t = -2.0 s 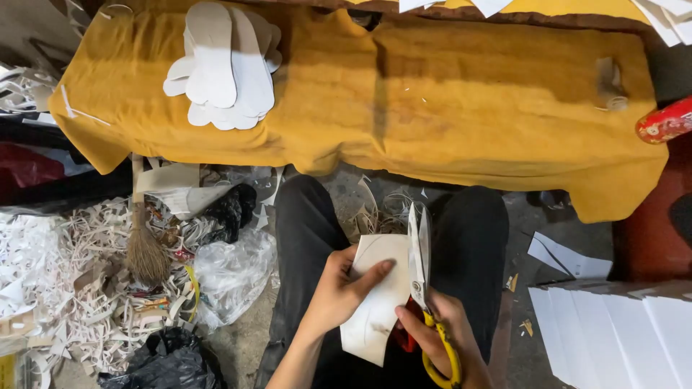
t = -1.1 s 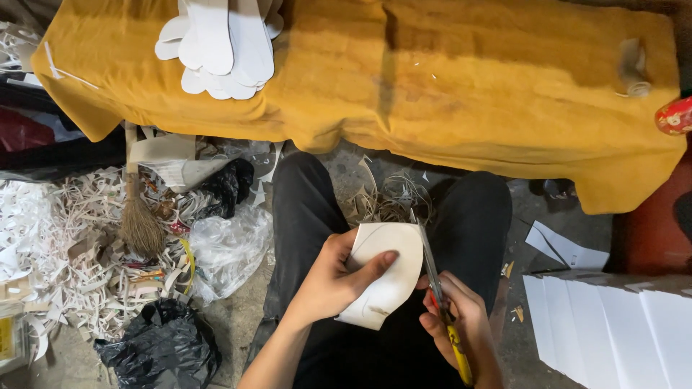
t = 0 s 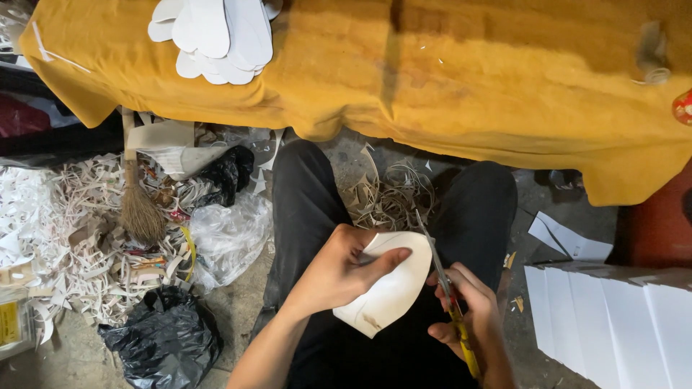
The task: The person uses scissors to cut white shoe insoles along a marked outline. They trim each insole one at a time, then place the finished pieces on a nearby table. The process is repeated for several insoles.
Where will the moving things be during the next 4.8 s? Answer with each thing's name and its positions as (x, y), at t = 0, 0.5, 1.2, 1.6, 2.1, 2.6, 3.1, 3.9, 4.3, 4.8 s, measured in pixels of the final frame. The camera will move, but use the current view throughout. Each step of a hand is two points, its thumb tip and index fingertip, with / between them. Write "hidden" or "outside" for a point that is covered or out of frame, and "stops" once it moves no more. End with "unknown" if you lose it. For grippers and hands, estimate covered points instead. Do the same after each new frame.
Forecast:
scissors with red and yellow handles: (448, 290) (454, 293) (461, 289) (449, 279) (431, 280) (432, 282) (435, 284) (437, 285) stops
white insole with brown smudge: (387, 286) (379, 285) (374, 277) (342, 260) (341, 241) (339, 249) (333, 250) (336, 237) (331, 226) (334, 215)
left hand: (408, 251)/(353, 265) (409, 255)/(363, 264) (383, 265)/(380, 262) (348, 272)/(373, 252) (410, 235)/(413, 268) (415, 240)/(419, 278) (415, 246)/(417, 279) (412, 248)/(408, 277) (403, 238)/(409, 262) (399, 244)/(390, 238)
right hand: (430, 328)/(427, 288) (434, 335)/(438, 295) (440, 329)/(448, 291) (435, 307)/(430, 285) (418, 321)/(414, 291) (422, 319)/(415, 292) (425, 323)/(416, 291) (422, 326)/(421, 289) (418, 325)/(419, 294) (422, 329)/(424, 297)

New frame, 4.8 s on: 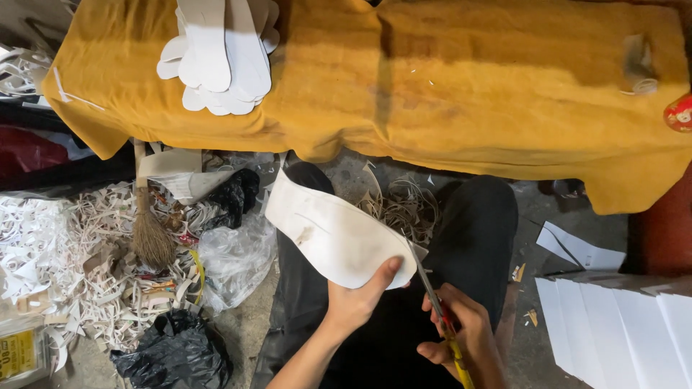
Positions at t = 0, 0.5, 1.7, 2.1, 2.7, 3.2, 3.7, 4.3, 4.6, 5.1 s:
white insole with brown smudge: (331, 234) (338, 224) (347, 204) (363, 209) (351, 203) (361, 207) (377, 215) (374, 215) (387, 230) (386, 238)
left hand: (394, 261)/(386, 255) (399, 263)/(390, 247) (392, 252)/(392, 251) (401, 258)/(400, 255) (384, 240)/(382, 264) (389, 247)/(389, 256) (400, 255)/(402, 261) (388, 234)/(391, 246) (403, 250)/(403, 266) (396, 248)/(383, 276)
right hand: (421, 345)/(424, 313) (423, 344)/(427, 307) (422, 334)/(432, 314) (425, 334)/(431, 313) (419, 335)/(428, 315) (422, 332)/(434, 317) (422, 330)/(430, 305) (417, 335)/(427, 315) (415, 328)/(444, 321) (413, 342)/(433, 327)

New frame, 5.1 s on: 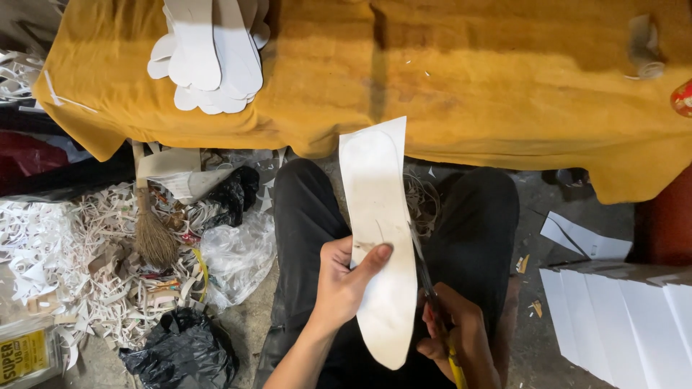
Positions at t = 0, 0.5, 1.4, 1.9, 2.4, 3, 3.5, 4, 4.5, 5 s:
scissors with red and yellow handles: (431, 299) (437, 307) (439, 315) (438, 314) (441, 313) (446, 314) (437, 310) (439, 304) stops
white insole with brown smudge: (379, 238) (387, 251) (392, 267) (390, 263) (396, 269) (404, 275) (394, 277) (403, 291) (406, 305) (403, 305)
left hand: (389, 248)/(377, 276) (401, 264)/(378, 296) (402, 240)/(385, 272) (396, 234)/(377, 268) (406, 243)/(384, 276) (414, 253)/(396, 283) (397, 229)/(378, 257) (409, 238)/(380, 273) (415, 236)/(385, 270) (413, 233)/(389, 267)
right hand: (410, 341)/(431, 324) (428, 310)/(429, 331) (432, 311)/(450, 322) (434, 334)/(445, 332) (438, 313)/(433, 330) (447, 323)/(440, 280) (424, 330)/(439, 325) (442, 320)/(427, 336) (439, 296)/(433, 325) (440, 306)/(439, 325)

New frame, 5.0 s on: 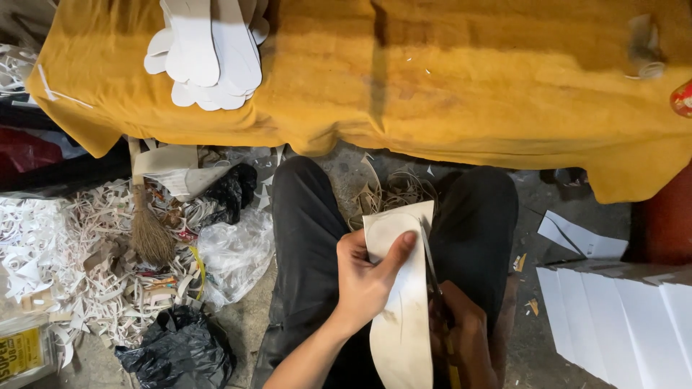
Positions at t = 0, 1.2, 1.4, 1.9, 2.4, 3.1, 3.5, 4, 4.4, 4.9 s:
scissors with red and yellow handles: (438, 299) (447, 305) (451, 303) (466, 300) (471, 293) (434, 289) (436, 289) (439, 294) (444, 297) (446, 299)
white insole with brown smudge: (402, 306) (369, 297) (367, 302) (353, 305) (371, 289) (352, 238) (336, 250) (335, 240) (331, 236) (326, 214)
left hand: (412, 233)/(388, 267) (414, 255)/(392, 276) (416, 267)/(363, 271) (414, 271)/(365, 274) (409, 281)/(369, 278) (403, 240)/(405, 246) (412, 242)/(410, 265) (407, 238)/(410, 257) (412, 247)/(412, 264) (413, 247)/(409, 262)
right hand: (438, 306)/(437, 325) (423, 336)/(439, 308) (423, 341)/(440, 302) (434, 333)/(461, 295) (439, 331)/(458, 288) (406, 316)/(420, 296) (411, 321)/(420, 293) (410, 324)/(423, 294) (416, 328)/(431, 302) (423, 335)/(430, 296)

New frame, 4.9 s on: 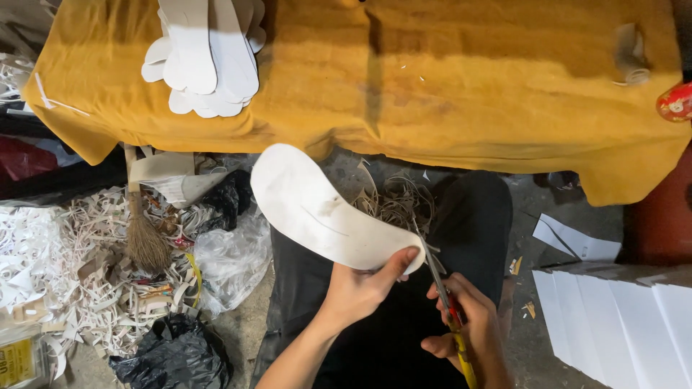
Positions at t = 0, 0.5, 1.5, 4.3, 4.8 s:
scissors with red and yellow handles: (447, 303) (451, 303) (436, 266) hidden hidden
white insole with brown smudge: (328, 219) (331, 213) (379, 204) (195, 45) (195, 45)
left hand: (414, 251)/(410, 266) (413, 251)/(413, 256) (404, 273)/(423, 223) outside outside
right hand: (424, 339)/(431, 300) (422, 335)/(443, 308) (413, 269)/(413, 271) unknown

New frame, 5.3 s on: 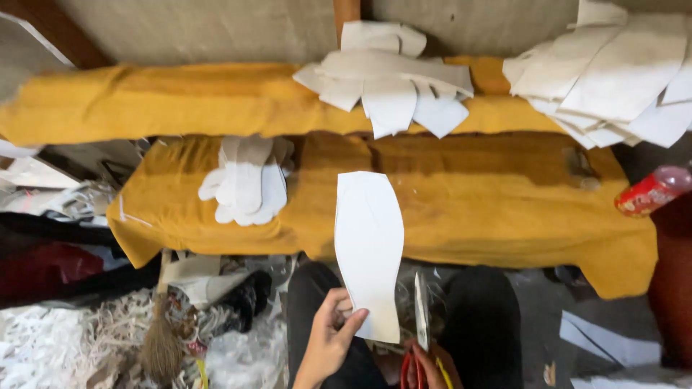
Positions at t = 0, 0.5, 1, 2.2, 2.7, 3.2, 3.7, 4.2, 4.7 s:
scissors with red and yellow handles: (423, 348) (440, 343) (449, 366) (447, 373) (447, 371) (448, 372) (449, 371) (458, 372) (459, 374)
plain white insole blank: (369, 251) (398, 325) (380, 339) (384, 345) (382, 340) (382, 339) (386, 352) (384, 355) (382, 360)
left hand: (362, 310)/(362, 299) (384, 349)/(386, 334) (371, 323)/(374, 316) (383, 323)/(389, 325) (379, 316)/(383, 328) (383, 320)/(388, 328) (394, 327)/(386, 349) (399, 331)/(352, 343) (400, 336)/(365, 347)
right hand: (414, 341)/(401, 350) (419, 348)/(425, 356) (429, 367)/(425, 355) (425, 388)/(431, 367) outside/(429, 361) outside/(439, 376) outside/(439, 370) outside/(446, 371) outside/(449, 376)

